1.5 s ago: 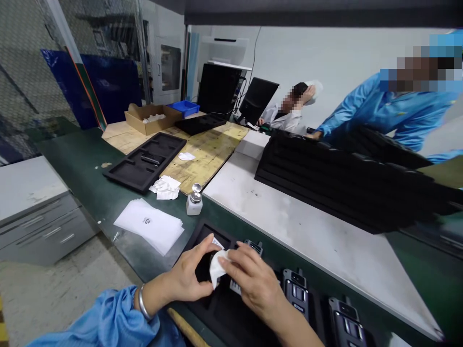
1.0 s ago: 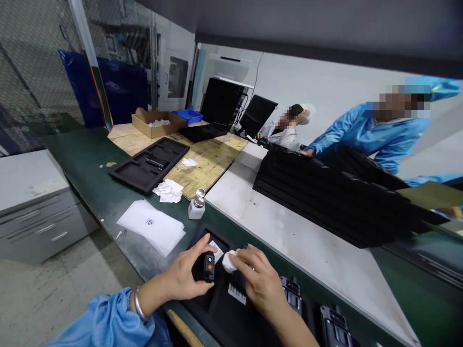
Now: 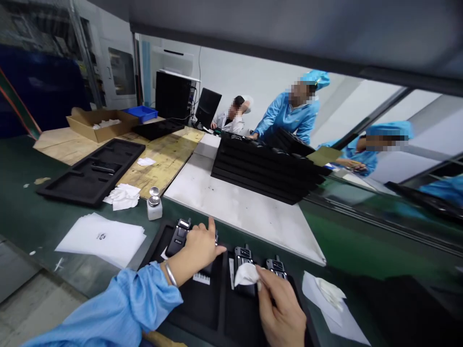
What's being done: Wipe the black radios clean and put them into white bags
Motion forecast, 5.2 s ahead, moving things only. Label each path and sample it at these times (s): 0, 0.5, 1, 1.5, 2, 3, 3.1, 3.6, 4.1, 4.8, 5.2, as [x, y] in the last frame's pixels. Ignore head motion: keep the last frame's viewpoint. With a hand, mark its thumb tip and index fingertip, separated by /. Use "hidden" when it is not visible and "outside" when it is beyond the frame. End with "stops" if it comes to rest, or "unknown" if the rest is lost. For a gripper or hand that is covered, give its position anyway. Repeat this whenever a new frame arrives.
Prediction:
black radio: [208, 251] [215, 271] [218, 272] [215, 262] [213, 256] stops
black radio: [244, 268] [244, 268] [244, 268] [244, 268] [253, 272] [254, 298] [257, 300] [256, 306] [253, 300] [247, 268] [247, 268]
black radio: [277, 274] [277, 274] [277, 274] [277, 274] [277, 274] [277, 274] [277, 274] [277, 274] [277, 274] [277, 274] [303, 291]
white wiping cloth: [246, 275] [220, 272] [229, 268] [287, 286] [266, 279] [267, 286] [271, 283] [279, 288] [273, 275] [345, 345] [343, 345]
left hand: [219, 246]/[210, 218] [210, 283]/[213, 241] [215, 285]/[219, 246] [232, 251]/[232, 224] [251, 266]/[249, 235] [259, 318]/[259, 264] [258, 317]/[259, 266] [252, 317]/[259, 268] [252, 311]/[261, 268] [297, 283]/[283, 242] [311, 303]/[306, 255]
right hand: [263, 286]/[255, 271] [241, 271]/[229, 259] [240, 279]/[223, 265] [303, 295]/[301, 279] [271, 286]/[262, 267] [283, 303]/[266, 288] [291, 301]/[272, 286] [291, 303]/[273, 286] [293, 295]/[270, 283] outside/[337, 338] outside/[338, 333]

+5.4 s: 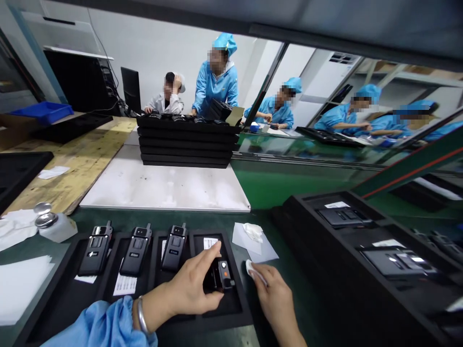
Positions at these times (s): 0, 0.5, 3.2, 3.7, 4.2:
black radio: [221, 276] [217, 285] [185, 252] stops
white wiping cloth: [251, 269] [233, 262] hidden [134, 289] [139, 283]
left hand: [216, 290]/[217, 242] [211, 299]/[215, 253] [195, 293]/[191, 269] [123, 286]/[131, 281] [122, 289]/[130, 266]
right hand: [254, 271]/[251, 266] [240, 271]/[227, 268] unknown

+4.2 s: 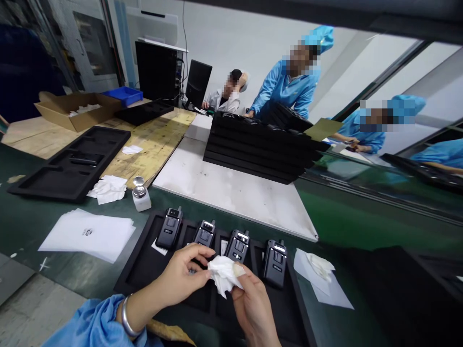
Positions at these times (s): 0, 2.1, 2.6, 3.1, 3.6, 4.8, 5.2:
black radio: [169, 229] [169, 229] [169, 229] [169, 229] hidden [157, 266] [161, 260]
white wiping cloth: [224, 274] [175, 213] [138, 192] [164, 193] [224, 243] [162, 244] [186, 233]
left hand: [211, 274]/[214, 255] [168, 260]/[169, 240] unknown
right hand: [235, 266]/[229, 264] [179, 219]/[171, 209] [140, 197]/[134, 197] [163, 191]/[159, 191] [227, 244]/[224, 238] [167, 245]/[159, 247] [190, 235]/[188, 237]

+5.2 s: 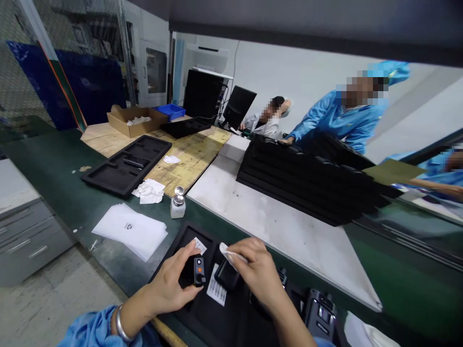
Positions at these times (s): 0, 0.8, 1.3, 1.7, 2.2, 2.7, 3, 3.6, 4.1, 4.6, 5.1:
black radio: [196, 271] [202, 244] stops
black radio: [228, 272] [238, 266] [238, 301] [236, 297] [233, 284] [228, 260] stops
black radio: [276, 286] [276, 286] [276, 286] [276, 286] [276, 286] [276, 286] [290, 290] [283, 318] [282, 324] [282, 327] [272, 288]
white wiping cloth: [226, 252] [297, 324] [250, 293] [258, 293] [290, 299] outside outside [303, 311] [303, 312] [333, 338] outside
left hand: [197, 280]/[193, 241] [249, 270]/[248, 232] [237, 309]/[241, 265] [236, 311]/[238, 264] [236, 295]/[237, 250] [283, 276]/[276, 239] [296, 304]/[300, 260] [286, 337]/[300, 290] [285, 340]/[298, 291] [288, 342]/[299, 293] [298, 277]/[294, 242]
right hand: [230, 255]/[227, 257] [303, 322]/[297, 315] [255, 292]/[247, 291] [261, 288]/[255, 287] [291, 294]/[287, 292] outside outside [307, 307]/[300, 308] [303, 305]/[297, 308] [334, 329]/[331, 326] outside

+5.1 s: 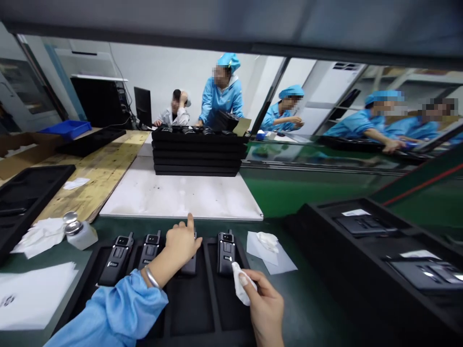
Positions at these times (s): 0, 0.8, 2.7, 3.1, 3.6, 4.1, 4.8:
black radio: [226, 254] [221, 276] hidden hidden hidden hidden [223, 249]
white wiping cloth: [241, 282] [263, 276] [180, 247] [113, 249] [123, 250] [122, 249] [117, 277]
left hand: [200, 237]/[191, 212] [222, 293]/[219, 242] [121, 315]/[122, 285] [116, 317]/[118, 282] [117, 315]/[121, 281] [116, 313]/[118, 280] [110, 315]/[116, 287]
right hand: [241, 275]/[241, 275] [265, 275]/[264, 274] [184, 249]/[182, 244] [119, 240]/[110, 250] [132, 244]/[123, 255] [131, 244]/[121, 254] [128, 272]/[115, 282]

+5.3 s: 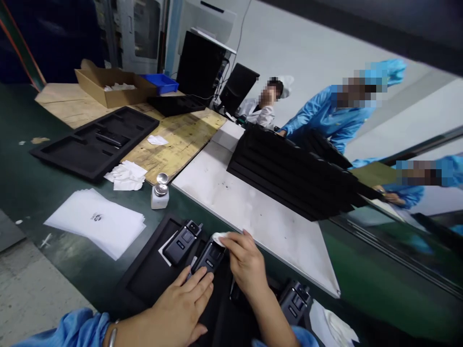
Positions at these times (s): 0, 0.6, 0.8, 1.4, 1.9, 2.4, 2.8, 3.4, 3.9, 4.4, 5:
black radio: [238, 288] [238, 288] [238, 288] [238, 288] [238, 288] [238, 288] [259, 289] [256, 291] [257, 287] stops
white wiping cloth: [219, 238] [214, 236] [223, 243] [209, 266] [207, 273] [251, 259] [271, 271] [261, 264] [279, 291] [257, 290] [322, 291]
left hand: [206, 324]/[215, 286] [192, 304]/[217, 285] [195, 303]/[216, 285] [200, 310]/[209, 290] [198, 307]/[209, 292] outside/[256, 317] outside/[256, 318] [229, 332]/[257, 316] [241, 340]/[255, 312] [241, 339]/[253, 312] outside/[303, 345]
right hand: [233, 245]/[219, 241] [230, 240]/[215, 241] [235, 246]/[219, 248] [219, 274]/[204, 263] [218, 275]/[203, 267] [270, 262]/[252, 260] [288, 277]/[268, 272] [274, 269]/[257, 263] [296, 310]/[278, 295] [272, 307]/[254, 289] [346, 305]/[322, 293]

